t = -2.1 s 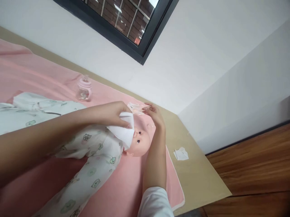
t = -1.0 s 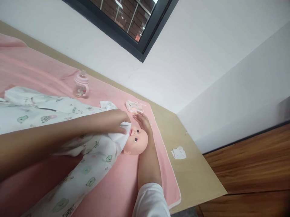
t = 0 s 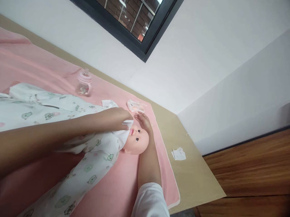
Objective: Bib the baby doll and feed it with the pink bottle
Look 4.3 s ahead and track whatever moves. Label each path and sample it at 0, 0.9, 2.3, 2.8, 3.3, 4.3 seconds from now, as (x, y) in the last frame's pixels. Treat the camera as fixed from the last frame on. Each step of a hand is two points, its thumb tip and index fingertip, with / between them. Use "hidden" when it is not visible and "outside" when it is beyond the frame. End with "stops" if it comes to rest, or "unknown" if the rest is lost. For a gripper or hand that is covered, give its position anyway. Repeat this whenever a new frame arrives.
white tissue: (124, 131) (128, 127) hidden (129, 128) (128, 127) (125, 131)
left hand: (127, 125)/(122, 124) (124, 123)/(130, 127) unknown

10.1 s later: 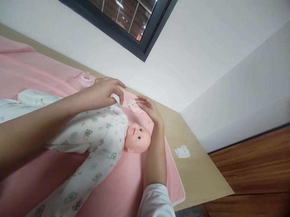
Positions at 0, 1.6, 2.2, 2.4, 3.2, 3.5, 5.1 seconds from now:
white tissue: (119, 100) (151, 116) (142, 102) (143, 102) (137, 104) stops
pink baby bottle: (87, 81) (87, 81) (87, 81) (87, 81) (87, 81) (87, 81) (80, 83)
right hand: (138, 105)/(136, 98) (156, 112)/(154, 108) (142, 111)/(146, 103) (147, 104)/(147, 100) (143, 105)/(143, 100) (149, 109)/(148, 105) unknown

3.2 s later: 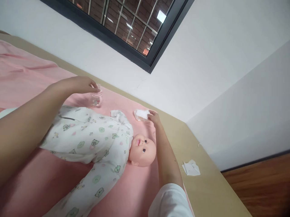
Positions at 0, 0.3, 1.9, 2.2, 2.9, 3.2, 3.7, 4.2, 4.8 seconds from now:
pink baby bottle: (96, 97) (96, 97) (96, 97) (96, 96) (95, 96) (104, 84) (125, 105) (131, 117) (134, 116)
clear bottle cap: hidden hidden hidden hidden hidden hidden (168, 115) (151, 113) (149, 110)
left hand: (100, 90)/(95, 91) (99, 92)/(94, 91) (98, 101)/(96, 86) (99, 101)/(96, 87) (98, 99)/(96, 89) (106, 89)/(105, 75) (128, 108)/(130, 86) (132, 123)/(138, 97) (135, 124)/(143, 97)
right hand: (148, 115)/(148, 110) (154, 119)/(152, 114) unknown

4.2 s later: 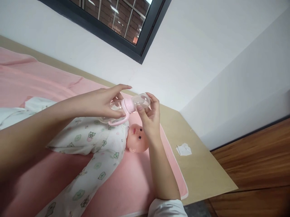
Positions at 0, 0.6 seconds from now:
right hand: (138, 105)/(146, 90) (124, 120)/(149, 88)

